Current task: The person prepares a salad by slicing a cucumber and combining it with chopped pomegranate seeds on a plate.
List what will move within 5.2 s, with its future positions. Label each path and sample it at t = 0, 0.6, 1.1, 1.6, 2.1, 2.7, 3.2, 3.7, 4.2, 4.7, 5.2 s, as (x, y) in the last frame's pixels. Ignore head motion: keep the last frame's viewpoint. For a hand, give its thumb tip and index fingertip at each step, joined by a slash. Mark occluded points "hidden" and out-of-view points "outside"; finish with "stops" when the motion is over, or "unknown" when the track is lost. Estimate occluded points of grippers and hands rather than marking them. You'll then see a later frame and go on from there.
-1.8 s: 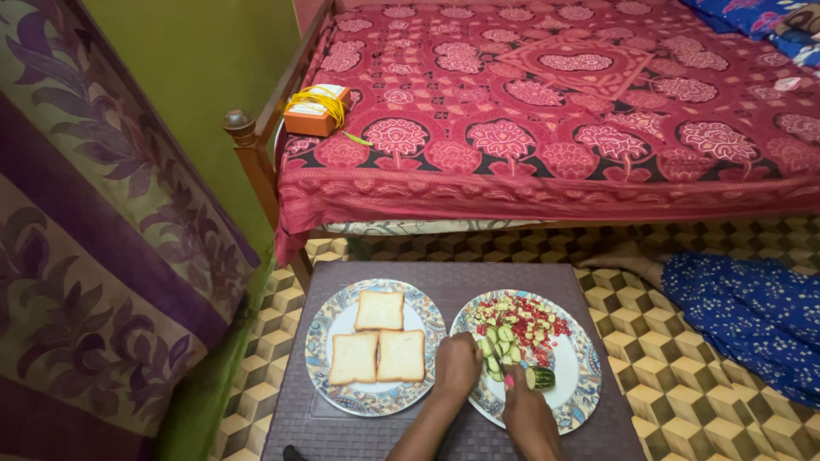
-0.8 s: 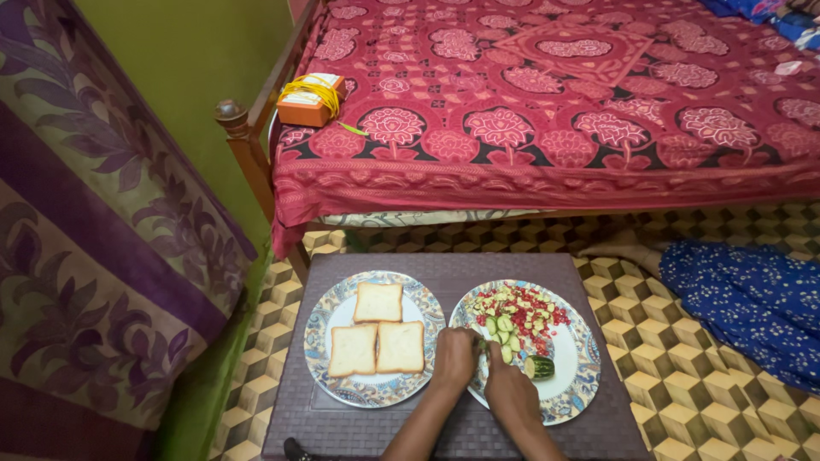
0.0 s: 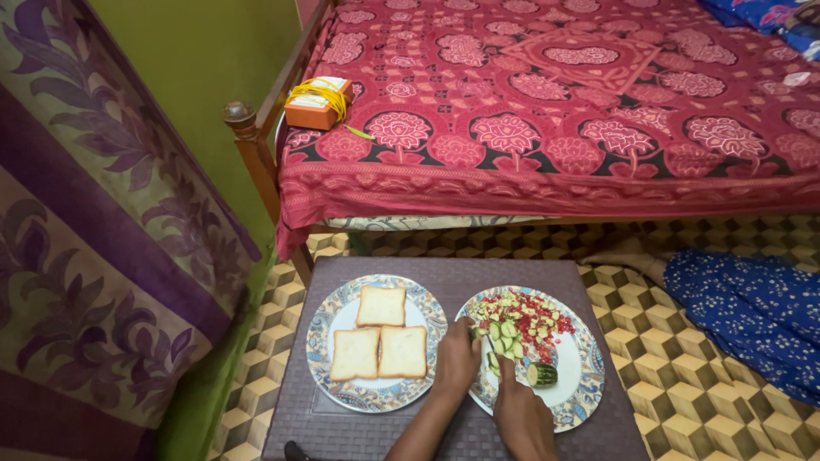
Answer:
knife with pink handle: (495, 353) (506, 345) (496, 343) (490, 347) (490, 348) (493, 349) (491, 355) (524, 326) (501, 333) (493, 338) (520, 323)
thick round cucumber slice: hidden hidden hidden hidden hidden hidden hidden hidden (503, 344) (491, 342) (475, 331)
left hand: (479, 339)/(474, 327) (480, 331)/(475, 321) (488, 341)/(486, 333) (475, 334)/(466, 322) (474, 329)/(473, 323) (484, 339)/(481, 335) (477, 331)/(475, 328) (481, 333)/(480, 329) (490, 341)/(492, 328) (487, 336)/(485, 330) (475, 339)/(475, 320)
right hand: (501, 381)/(503, 359) (511, 377)/(508, 348) (503, 368)/(503, 343) (495, 371)/(495, 352) (496, 376)/(496, 352) (501, 380)/(499, 349) (500, 387)/(496, 355) (529, 344)/(526, 333) (486, 350)/(500, 346) (495, 344)/(493, 364) (525, 340)/(525, 330)

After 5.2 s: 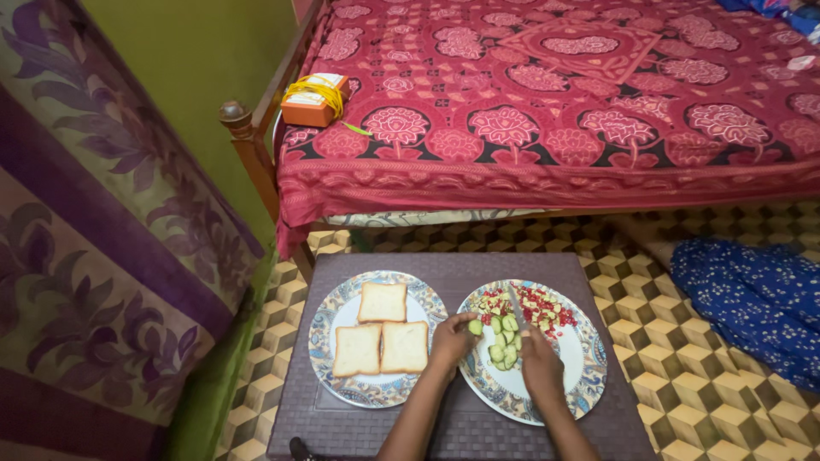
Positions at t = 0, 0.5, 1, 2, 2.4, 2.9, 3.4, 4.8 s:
knife with pink handle: (520, 319) (497, 338) (494, 346) (488, 349) (495, 356) (508, 360) (499, 352) (496, 360)
thick round cucumber slice: (475, 328) (476, 338) (480, 341) (483, 344) (487, 344) (487, 341) hidden (481, 330)
left hand: (476, 335)/(475, 317) (474, 340)/(477, 330) (474, 339)/(477, 335) (479, 347)/(482, 345) (484, 346)/(481, 342) (482, 346)/(481, 345) (481, 341)/(478, 332) (478, 329)/(477, 327)
right hand: (525, 336)/(525, 326) (508, 362)/(506, 342) (508, 381)/(505, 345) (498, 376)/(492, 358) (508, 397)/(503, 365) (514, 392)/(514, 369) (511, 391)/(509, 358) (508, 398)/(505, 369)

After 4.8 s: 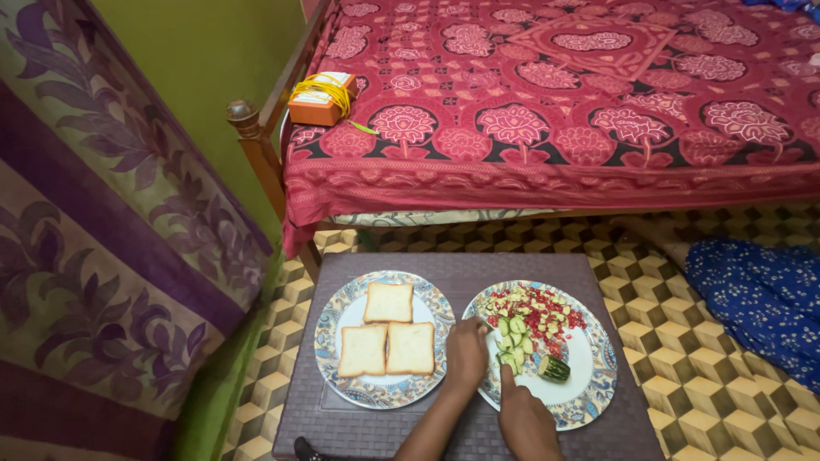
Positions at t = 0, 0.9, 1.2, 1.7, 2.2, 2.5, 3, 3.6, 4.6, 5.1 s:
thick round cucumber slice: (486, 329) (487, 337) (485, 338) hidden hidden hidden (488, 348) hidden (488, 339) (486, 340)
left hand: (482, 329)/(482, 326) (489, 346)/(485, 335) (487, 344)/(486, 335) (485, 341)/(487, 334) (486, 344)/(486, 340) (486, 342)/(483, 344) (492, 347)/(483, 346) (484, 346)/(485, 345) (487, 343)/(487, 330) (487, 344)/(486, 334)
right hand: (512, 398)/(510, 369) (512, 389)/(509, 359) (510, 388)/(504, 358) (509, 377)/(502, 352) (520, 398)/(511, 369) (519, 389)/(515, 364) (506, 369)/(500, 348) (507, 366)/(503, 347) (507, 373)/(508, 353) (506, 373)/(505, 353)

